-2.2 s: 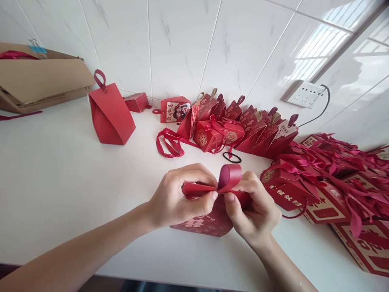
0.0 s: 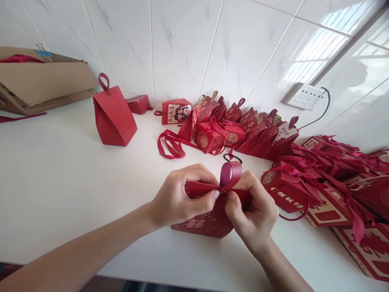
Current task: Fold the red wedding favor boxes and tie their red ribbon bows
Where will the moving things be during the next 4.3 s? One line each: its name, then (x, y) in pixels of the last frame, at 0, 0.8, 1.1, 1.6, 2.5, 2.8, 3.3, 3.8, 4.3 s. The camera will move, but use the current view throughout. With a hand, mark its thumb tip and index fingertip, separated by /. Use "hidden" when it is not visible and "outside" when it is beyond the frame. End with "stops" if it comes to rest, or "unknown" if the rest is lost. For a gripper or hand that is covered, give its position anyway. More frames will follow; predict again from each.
red floral triangular favor box with loop handle: (208, 213) (207, 214) (210, 213) (228, 189) (261, 171) (272, 177) hidden (62, 112) (64, 96)
left hand: (216, 193)/(219, 194) (216, 193)/(219, 195) (218, 193)/(220, 192) (214, 194)/(213, 166) (205, 189)/(217, 179) (205, 187)/(214, 197) (111, 113)/(61, 96) (85, 128)/(69, 123) (127, 132)/(59, 110)
right hand: (229, 191)/(230, 198) (226, 191)/(224, 188) (226, 190)/(223, 189) (263, 157)/(254, 166) (268, 168)/(248, 155) unknown

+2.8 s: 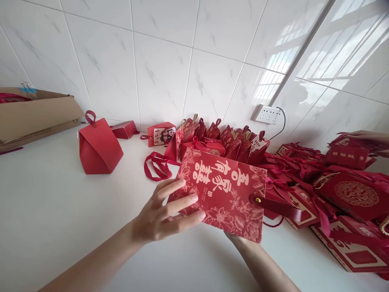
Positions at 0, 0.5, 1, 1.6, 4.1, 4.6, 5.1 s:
red floral triangular favor box with loop handle: (220, 193) (63, 104) (57, 153) (56, 142) hidden hidden (28, 138)
red petal-top favor box with bow and gold lettering: (274, 203) (274, 203) (274, 203) (274, 203) (274, 203) (266, 188) (215, 172)
left hand: (187, 206)/(195, 215) (97, 148)/(49, 139) (68, 161)/(49, 158) (112, 160)/(42, 147) unknown

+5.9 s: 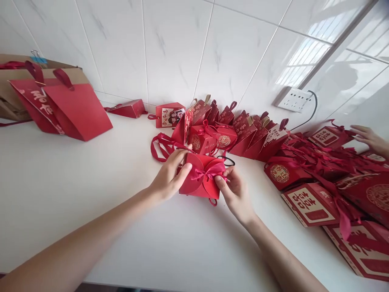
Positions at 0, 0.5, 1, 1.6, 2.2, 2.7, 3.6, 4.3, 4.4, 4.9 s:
red petal-top favor box with bow and gold lettering: (201, 177) (204, 171) (202, 169) (206, 171) (208, 172) (199, 174) (196, 174) (198, 173) (198, 174) (200, 176)
left hand: (191, 161)/(195, 153) (190, 162)/(189, 148) (180, 156)/(179, 173) (197, 175)/(189, 146) (201, 175)/(197, 151) (201, 175)/(198, 151) (200, 169)/(195, 170) (199, 172)/(192, 177) (199, 172)/(193, 176) (202, 178)/(196, 179)
right hand: (216, 174)/(222, 181) (223, 166)/(224, 173) (228, 170)/(244, 147) (232, 167)/(224, 154) (217, 177)/(224, 158) (214, 178)/(217, 187) (212, 184)/(218, 192) (199, 219)/(212, 227) (200, 223)/(222, 221) (216, 176)/(219, 190)

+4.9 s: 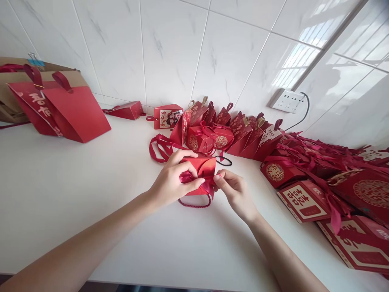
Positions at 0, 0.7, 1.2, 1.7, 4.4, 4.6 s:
red petal-top favor box with bow and gold lettering: (198, 175) (203, 171) (203, 169) (202, 169) (97, 131) (98, 134)
left hand: (200, 177)/(194, 179) (194, 164)/(182, 172) (192, 161)/(182, 171) (191, 161)/(182, 171) (107, 133)/(56, 111) unknown
right hand: (214, 174)/(217, 188) (222, 167)/(226, 181) (223, 165)/(227, 181) (222, 166)/(225, 181) (205, 185)/(202, 176) (239, 161)/(240, 156)

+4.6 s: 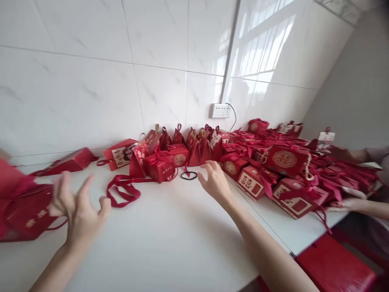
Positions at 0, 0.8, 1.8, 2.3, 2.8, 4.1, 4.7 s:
red favor box with bow and cream double-happiness panel: (253, 182) (258, 183) (253, 182) (252, 183) (233, 176) (165, 196) (167, 194)
right hand: (200, 174)/(200, 168) (240, 174)/(240, 169) (236, 175)/(240, 169) (247, 172)/(263, 169) (230, 176)/(244, 155) (173, 208)/(170, 180) (177, 204)/(173, 176)

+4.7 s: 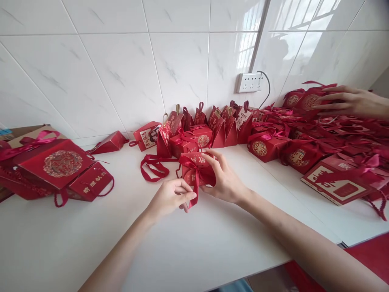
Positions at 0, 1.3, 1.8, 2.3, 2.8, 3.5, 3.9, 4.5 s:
left hand: (198, 194)/(191, 197) (177, 171)/(169, 176) (174, 170)/(167, 175) (178, 171)/(172, 178) (178, 172)/(171, 179) (179, 173)/(172, 180) (179, 173)/(175, 180) (178, 175)/(172, 184)
right hand: (203, 181)/(200, 154) (203, 174)/(209, 172) (203, 169)/(213, 179) (206, 163)/(211, 174) (209, 160)/(210, 169) (208, 161)/(213, 169) (209, 160)/(211, 169) (206, 164)/(212, 170)

